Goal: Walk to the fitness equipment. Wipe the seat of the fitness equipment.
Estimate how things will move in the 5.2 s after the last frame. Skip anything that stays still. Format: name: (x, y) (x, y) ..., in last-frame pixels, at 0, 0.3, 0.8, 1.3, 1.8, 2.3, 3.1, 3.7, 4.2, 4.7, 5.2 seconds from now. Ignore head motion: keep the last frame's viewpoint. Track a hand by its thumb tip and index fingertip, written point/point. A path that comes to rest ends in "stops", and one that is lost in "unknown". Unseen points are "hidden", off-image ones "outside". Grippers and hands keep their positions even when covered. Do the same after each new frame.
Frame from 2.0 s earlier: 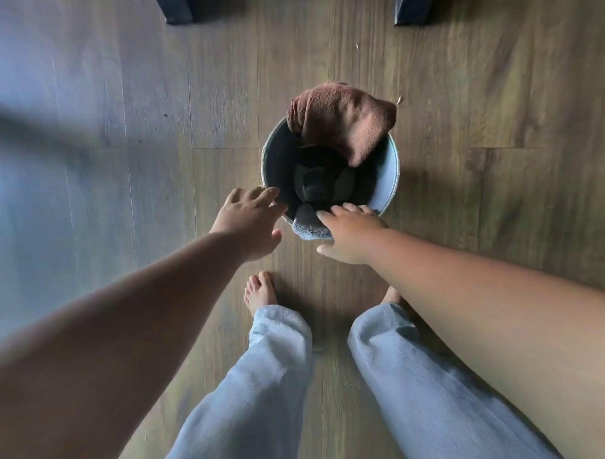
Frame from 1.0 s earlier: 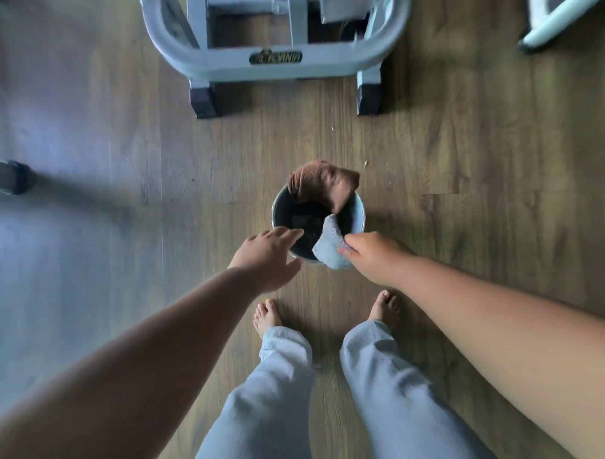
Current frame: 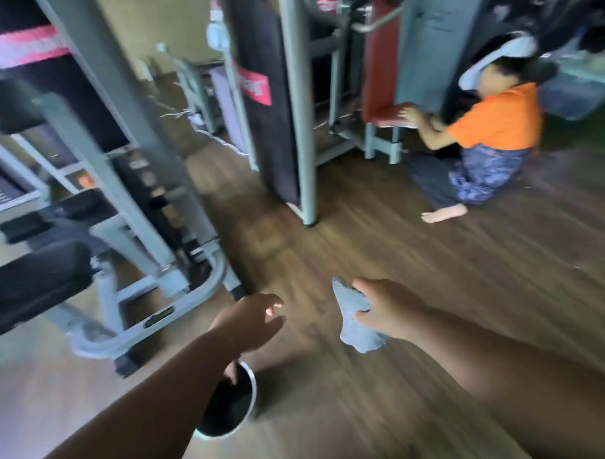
small gray rag: (357, 320) (514, 311) outside outside outside outside outside outside outside outside (570, 3)
left hand: (286, 315)/(287, 302) (433, 289)/(432, 280) (576, 232)/(575, 231) outside outside outside outside outside outside outside/(567, 4) (555, 10)/(549, 13)
right hand: (358, 312)/(368, 301) (521, 294)/(516, 284) outside outside outside outside outside outside outside outside outside/(561, 2)

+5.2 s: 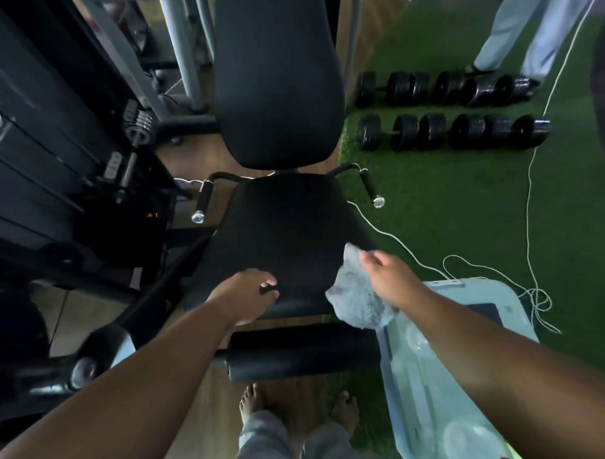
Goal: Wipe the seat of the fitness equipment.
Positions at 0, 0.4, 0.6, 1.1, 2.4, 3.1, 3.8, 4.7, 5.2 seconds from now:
small gray rag: (358, 292) (353, 258) (352, 259) (335, 282) (356, 258) (341, 232) (306, 226) (328, 204) (326, 192)
left hand: (277, 290)/(278, 282) (282, 270)/(278, 249) (280, 274)/(274, 253) (277, 262)/(267, 244) (276, 264)/(267, 247) (257, 243)/(245, 227) (252, 234)/(240, 219) (256, 219)/(243, 208) (259, 216)/(244, 204)
right hand: (362, 251)/(360, 255) (343, 287)/(339, 270) (343, 279)/(344, 264) (322, 283)/(324, 260) (343, 261)/(340, 244) (314, 234)/(324, 219) (286, 235)/(284, 219) (311, 208)/(313, 195) (314, 194)/(314, 185)

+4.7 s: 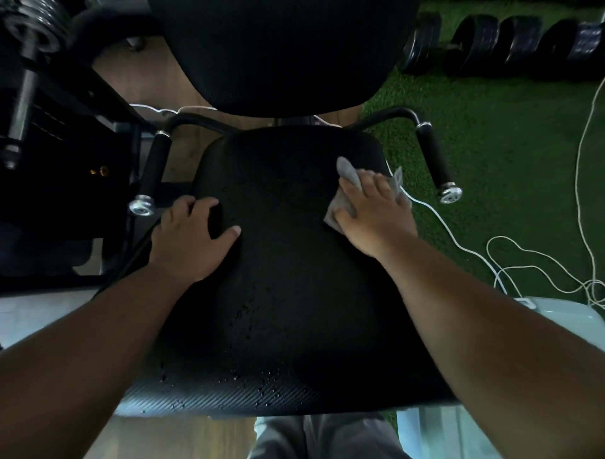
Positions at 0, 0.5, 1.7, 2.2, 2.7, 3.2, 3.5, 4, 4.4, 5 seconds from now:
small gray rag: (365, 199) (362, 172) (324, 151) (321, 143) (278, 145) (267, 142) (286, 146) (287, 163) (237, 155) (259, 161)
left hand: (238, 223)/(215, 197) (244, 211)/(219, 186) (243, 211)/(218, 186) (243, 210)/(218, 183) (244, 207)/(218, 182) (245, 207)/(218, 181) (245, 205)/(212, 170) (234, 217)/(204, 180) (209, 253)/(177, 213) (212, 253)/(179, 214)
right hand: (334, 205)/(338, 175) (342, 177)/(342, 154) (293, 161)/(293, 136) (285, 151)/(291, 126) (249, 156)/(248, 132) (237, 155)/(234, 134) (267, 162)/(260, 140) (268, 176)/(260, 153) (209, 172)/(208, 151) (242, 173)/(235, 154)

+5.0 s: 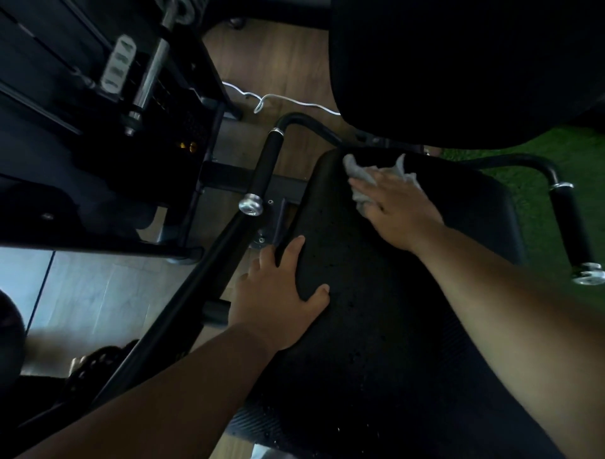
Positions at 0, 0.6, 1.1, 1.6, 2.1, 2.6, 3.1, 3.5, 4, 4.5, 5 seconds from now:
small gray rag: (383, 187) (381, 204) (424, 253) (368, 313) (342, 319) (333, 295) (343, 310) (373, 278) (267, 288) (287, 263) (243, 392)
left hand: (328, 281)/(298, 229) (327, 281)/(297, 231) (326, 281)/(294, 229) (359, 308)/(354, 258) (390, 348)/(362, 284) (361, 323)/(342, 263) (381, 348)/(361, 282) (412, 300)/(405, 248) (290, 302)/(252, 278) (302, 285)/(273, 251) (260, 453)/(264, 382)
right hand: (363, 197)/(354, 173) (358, 212)/(350, 185) (393, 260)/(393, 227) (430, 305)/(433, 265) (445, 312)/(449, 267) (444, 310)/(450, 266) (443, 311)/(448, 267) (441, 310)/(447, 267) (443, 311)/(448, 268) (438, 358)/(455, 311) (437, 355)/(452, 310)

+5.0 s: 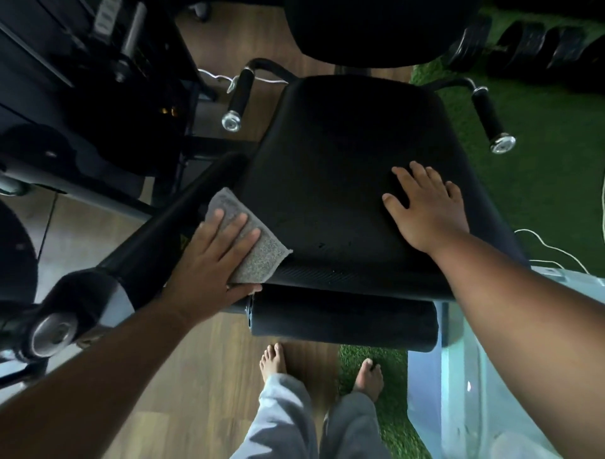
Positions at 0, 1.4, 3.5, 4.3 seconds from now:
small gray rag: (240, 241) (357, 243) (451, 268) (304, 269)
left hand: (260, 287)/(256, 228) (299, 218)/(283, 189) (278, 216)/(284, 191) (266, 219)/(279, 206)
right hand: (388, 194)/(398, 167) (420, 177)/(407, 163) (434, 283)/(450, 254) (284, 285)/(287, 253)

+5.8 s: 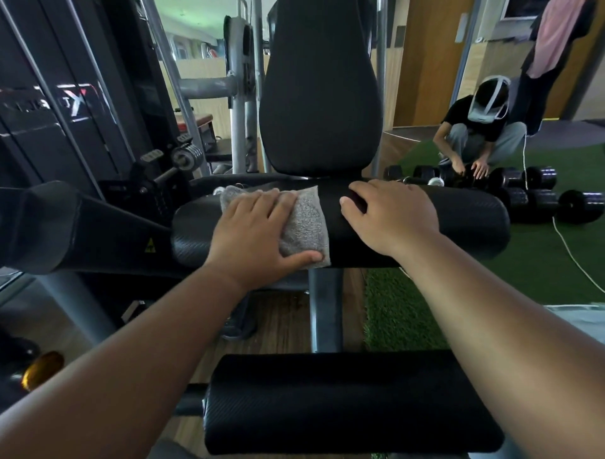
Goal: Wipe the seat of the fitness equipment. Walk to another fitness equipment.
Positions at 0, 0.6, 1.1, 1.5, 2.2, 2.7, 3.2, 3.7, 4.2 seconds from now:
small gray rag: (279, 225) (255, 195) (257, 191) (277, 188) (319, 181) (324, 199) (171, 241) hidden hidden
left hand: (314, 251)/(285, 192) (276, 181)/(253, 189) (285, 181)/(267, 182) (298, 184)/(286, 181) (333, 178)/(327, 172) (221, 218)/(205, 198) outside unknown
right hand: (345, 195)/(354, 186) (324, 185)/(334, 183) (326, 184)/(334, 181) (325, 182)/(334, 178) (337, 150)/(331, 154) (295, 204)/(286, 194) (102, 231)/(108, 249) unknown

